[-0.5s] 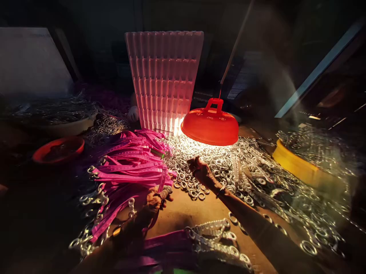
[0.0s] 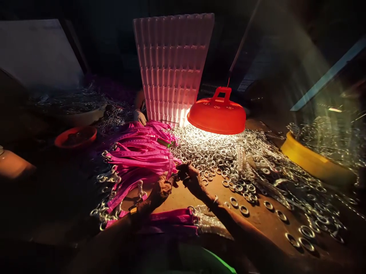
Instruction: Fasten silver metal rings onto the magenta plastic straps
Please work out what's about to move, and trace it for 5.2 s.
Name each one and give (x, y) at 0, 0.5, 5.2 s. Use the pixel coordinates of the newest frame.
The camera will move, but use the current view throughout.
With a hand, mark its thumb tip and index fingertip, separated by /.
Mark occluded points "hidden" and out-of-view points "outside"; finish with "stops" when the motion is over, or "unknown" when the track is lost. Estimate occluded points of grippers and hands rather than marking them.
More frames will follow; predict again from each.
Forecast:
magenta strap with metal clip: (170, 170) (156, 197) hidden
left hand: (174, 182)/(173, 182) (175, 174)/(173, 179) (155, 157)/(158, 158)
right hand: (179, 171)/(178, 169) (180, 178)/(178, 178) unknown

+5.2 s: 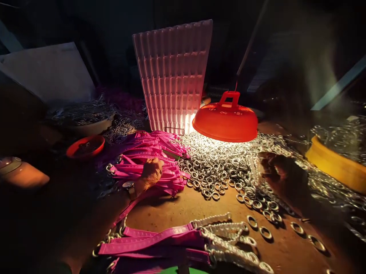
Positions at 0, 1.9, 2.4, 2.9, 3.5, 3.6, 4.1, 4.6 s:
magenta strap with metal clip: (133, 204) (145, 191) (146, 192) (144, 187) (145, 190) (148, 192) stops
silver metal ring: hidden (194, 191) (189, 189) (184, 185) (188, 184) (188, 187) (188, 188) (185, 193)
left hand: (160, 168)/(162, 169) (182, 203)/(191, 191) unknown

